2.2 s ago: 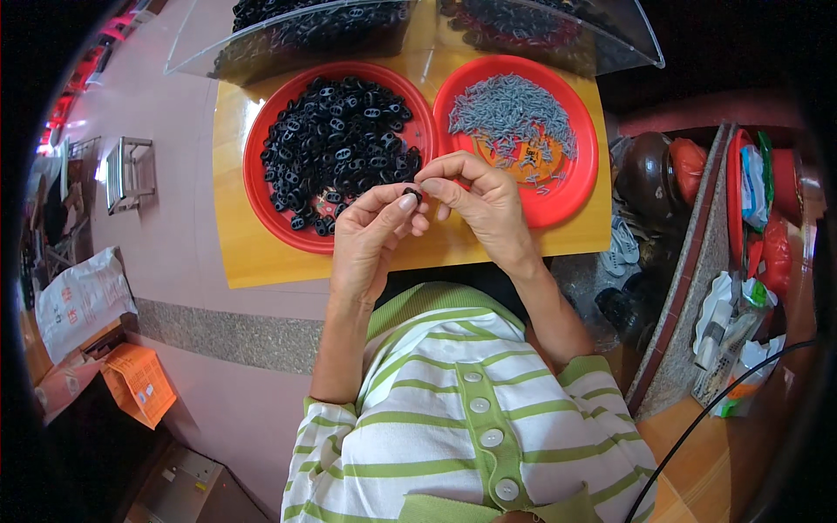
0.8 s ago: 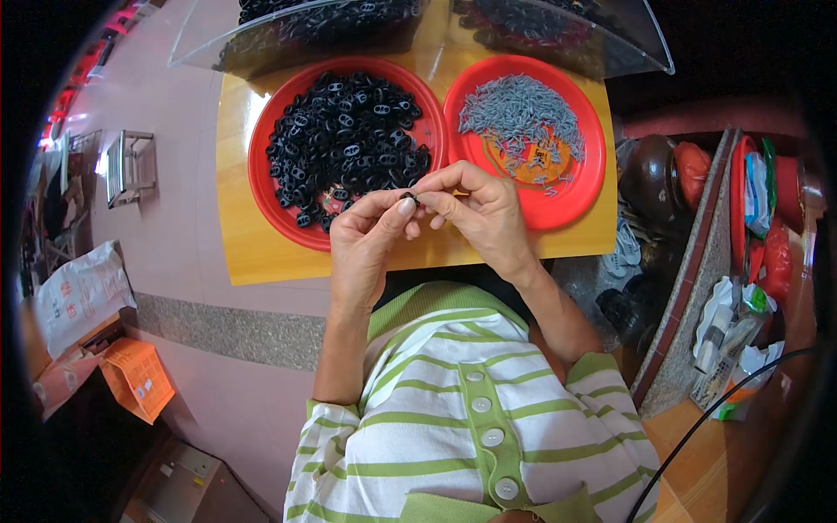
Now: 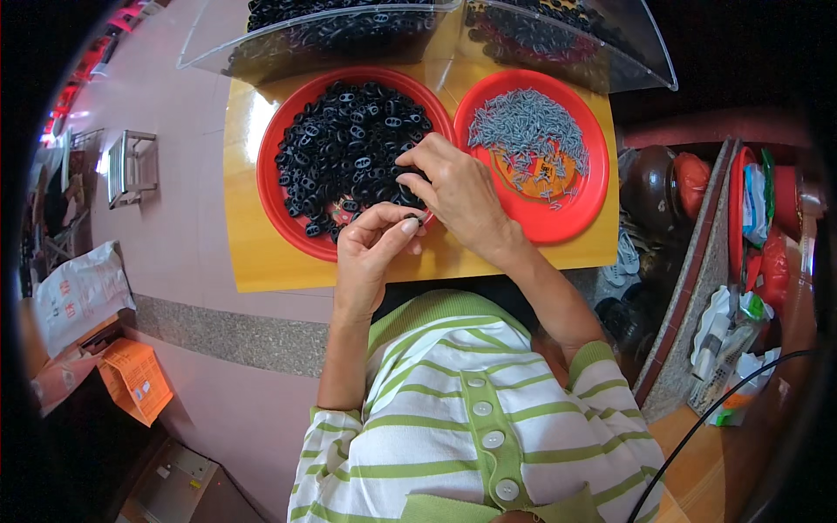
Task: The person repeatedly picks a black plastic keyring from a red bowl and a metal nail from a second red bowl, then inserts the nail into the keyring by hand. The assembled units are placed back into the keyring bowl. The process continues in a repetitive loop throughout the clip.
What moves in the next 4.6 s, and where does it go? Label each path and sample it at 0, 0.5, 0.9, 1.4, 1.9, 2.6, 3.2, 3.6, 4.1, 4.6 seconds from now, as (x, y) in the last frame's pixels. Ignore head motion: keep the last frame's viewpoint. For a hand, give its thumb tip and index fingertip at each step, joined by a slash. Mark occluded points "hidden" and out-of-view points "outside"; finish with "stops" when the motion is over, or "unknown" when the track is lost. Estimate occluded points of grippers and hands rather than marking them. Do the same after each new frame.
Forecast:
black plastic buckle piece: (412, 218) (410, 218) (417, 205) (440, 201) (447, 202) (449, 201) (444, 189) (446, 191) (445, 190) (451, 199)
black oval plastic ring: hidden (412, 178) (448, 185) (475, 199) (466, 203) (457, 197) (448, 186) (449, 189) (446, 189) (451, 199)
left hand: (410, 223)/(418, 216) (407, 221)/(415, 214) (412, 210)/(421, 201) (439, 206)/(445, 198) (448, 210)/(450, 203) (444, 206)/(452, 197) (437, 199)/(445, 184) (439, 200)/(446, 186) (424, 192)/(440, 189) (430, 208)/(434, 190)
right hand: (408, 180)/(409, 165) (411, 184)/(417, 171) (454, 194)/(447, 183) (481, 205)/(473, 187) (478, 209)/(467, 188) (468, 204)/(459, 190) (464, 190)/(459, 180) (463, 197)/(458, 186) (448, 209)/(456, 178) (456, 218)/(458, 191)

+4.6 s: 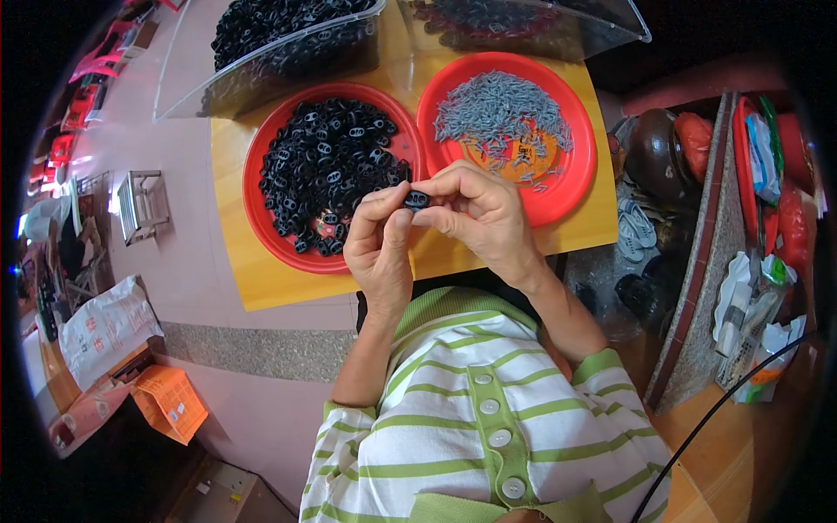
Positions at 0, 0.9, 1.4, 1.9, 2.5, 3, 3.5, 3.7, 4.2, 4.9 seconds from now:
black plastic buckle piece: (416, 200) (423, 186) outside hidden hidden hidden hidden hidden hidden hidden
black oval plastic ring: (416, 200) (423, 186) outside hidden hidden hidden hidden hidden hidden hidden
black plastic buckle piece: hidden hidden hidden hidden (416, 214) (422, 217) (435, 223) (427, 220) (422, 215) (430, 212)
left hand: (399, 212)/(399, 194) (404, 197)/(407, 181) (399, 170)/(399, 156) (403, 172)/(400, 162) (407, 214)/(407, 209) (413, 221)/(414, 212) (427, 225)/(440, 214) (420, 224)/(432, 213) (422, 223)/(421, 196) (418, 211)/(430, 200)
right hand: (420, 218)/(420, 191) (428, 195)/(427, 178) (576, 7)/outside (499, 177)/(503, 171) (493, 174)/(499, 167) (491, 173)/(495, 165) (484, 164)/(489, 160) (485, 169)/(489, 162) (486, 170)/(486, 158) (447, 218)/(445, 205)

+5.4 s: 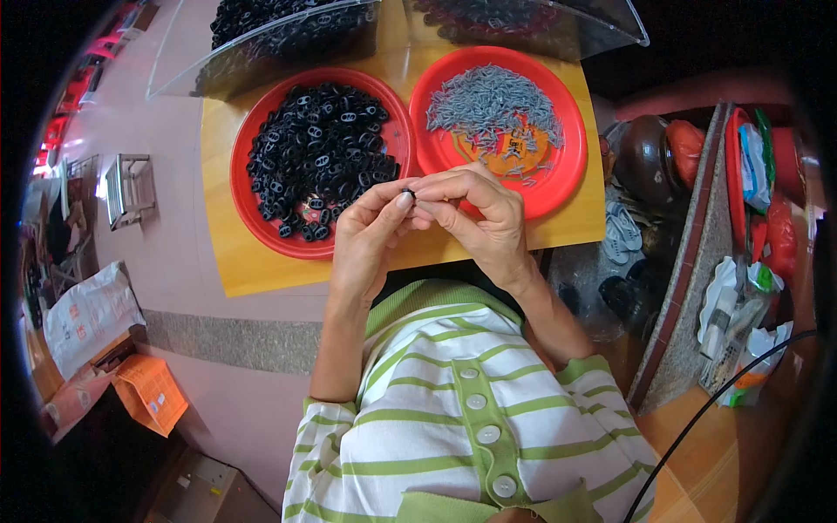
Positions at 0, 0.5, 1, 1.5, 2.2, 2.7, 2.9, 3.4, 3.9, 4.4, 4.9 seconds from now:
black plastic buckle piece: (408, 194) (399, 194) (401, 196) (400, 201) (396, 189) (379, 195) (380, 199) (382, 203) (365, 191) (378, 186) (387, 188)
small grey pin: (416, 197) (410, 188) (405, 192) (406, 199) (403, 186) (391, 190) hidden hidden hidden hidden hidden
black oval plastic ring: hidden hidden hidden hidden hidden hidden hidden hidden (387, 162) (402, 184) (399, 188)
left hand: (403, 195)/(416, 183) (391, 199)/(402, 189) (392, 200)/(403, 191) (395, 204)/(404, 198) (393, 199)/(396, 187) (375, 201)/(379, 189) (376, 205)/(380, 196) (377, 208)/(381, 200) (359, 196)/(364, 188) (374, 192)/(378, 186) (381, 194)/(387, 186)
right hand: (428, 205)/(428, 193) (423, 188)/(417, 182) (417, 190)/(413, 186) (417, 197)/(414, 192) (414, 188)/(419, 181) (403, 172)/(400, 166) (396, 151)/(395, 132) (385, 152)/(383, 134) (396, 171)/(384, 155) (414, 188)/(401, 168) (412, 187)/(404, 173)

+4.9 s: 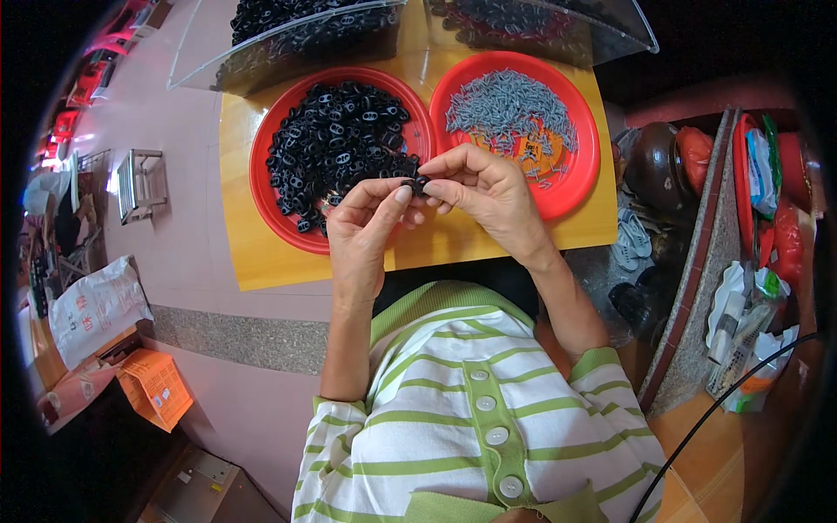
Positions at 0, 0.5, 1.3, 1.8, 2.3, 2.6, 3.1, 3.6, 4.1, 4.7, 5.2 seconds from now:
black plastic buckle piece: (408, 186) (409, 191) (412, 175) (417, 185) (414, 198) (407, 203) outside hidden hidden hidden hidden
black oval plastic ring: (420, 186) (412, 187) (414, 174) (417, 185) (414, 198) (407, 203) outside hidden hidden hidden hidden
black plastic buckle piece: hidden hidden hidden hidden hidden hidden hidden hidden (399, 157) (446, 177) (404, 226)
black oval plastic ring: hidden hidden hidden hidden hidden hidden hidden hidden (408, 151) (481, 152) hidden
left hand: (402, 192)/(408, 184) (404, 198)/(411, 190) (391, 180)/(403, 169) (409, 197)/(410, 171) (407, 208)/(403, 191) (394, 212)/(395, 195) (335, 182)/(330, 161) (351, 171)/(348, 153) (387, 161)/(396, 153) (434, 177)/(441, 173) (411, 234)/(398, 216)
right hand: (433, 185)/(426, 171) (428, 191)/(421, 180) (423, 191)/(423, 158) (428, 203)/(427, 179) (418, 213)/(419, 192) (411, 215)/(411, 198) (590, 3)/outside (578, 14)/outside (428, 164)/(424, 141) (487, 153)/(478, 143) (414, 158)/(418, 147)

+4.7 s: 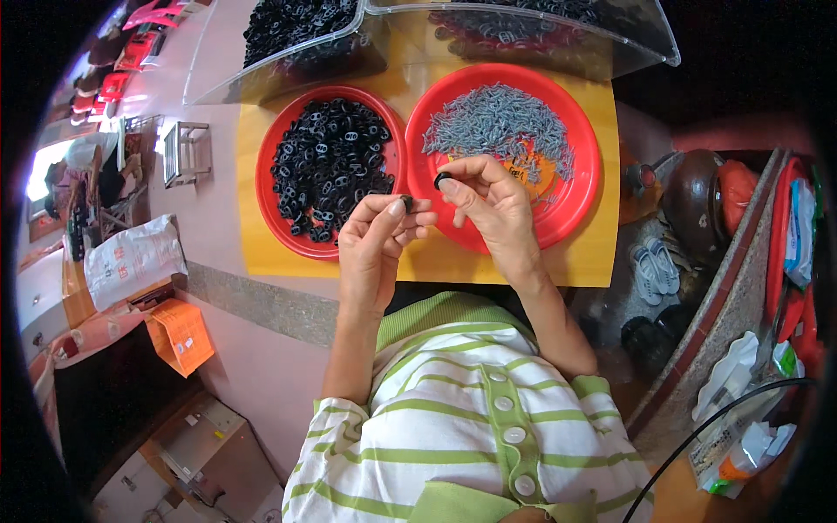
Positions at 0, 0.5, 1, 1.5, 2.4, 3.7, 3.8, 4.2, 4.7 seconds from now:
black plastic buckle piece: (405, 204) (367, 245) (377, 241) (379, 221) (376, 219) (364, 225) (360, 226) (353, 229) (340, 227)
small grey pin: hidden hidden hidden hidden (375, 215) (364, 225) (361, 226) (363, 229) (348, 224)
left hand: (393, 204)/(401, 200) (372, 253)/(363, 235) (374, 246)/(382, 232) (373, 226)/(383, 219) (367, 222)/(379, 217) (361, 229)/(370, 224) (357, 230)/(366, 225) (349, 233)/(357, 227) (338, 230)/(344, 225)
right hand: (447, 183)/(443, 170) (386, 180)/(391, 169) (416, 173)/(417, 162) (451, 159)/(453, 155) (384, 210)/(379, 201) (371, 221)/(368, 217) (368, 221)/(365, 219) (347, 194)/(343, 182) (348, 201)/(347, 190)

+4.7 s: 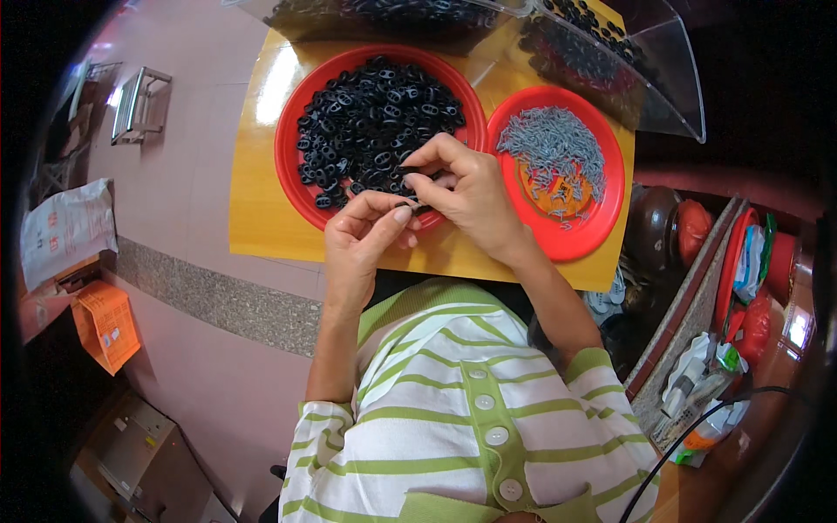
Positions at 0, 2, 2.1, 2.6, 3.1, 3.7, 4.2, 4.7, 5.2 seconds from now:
black plastic buckle piece: (404, 207) (431, 192) (431, 191) (439, 193) (441, 189) (455, 184) (451, 196) (470, 167) hidden
black oval plastic ring: (409, 175) (447, 191) (446, 190) (443, 190) (444, 187) (455, 184) (451, 196) (470, 167) hidden
left hand: (403, 210)/(408, 206) (426, 200)/(434, 189) (426, 199)/(433, 188) (431, 199)/(437, 188) (427, 189)/(436, 185) (441, 190)/(446, 169) (438, 203)/(443, 186) (413, 179)/(415, 147) (424, 170)/(425, 154)
right hand: (415, 179)/(415, 167) (461, 201)/(453, 179) (458, 198)/(452, 179) (453, 202)/(448, 186) (455, 202)/(451, 176) (455, 206)/(466, 181) (453, 218)/(465, 194) (478, 181)/(487, 153) (665, 90)/(681, 75)

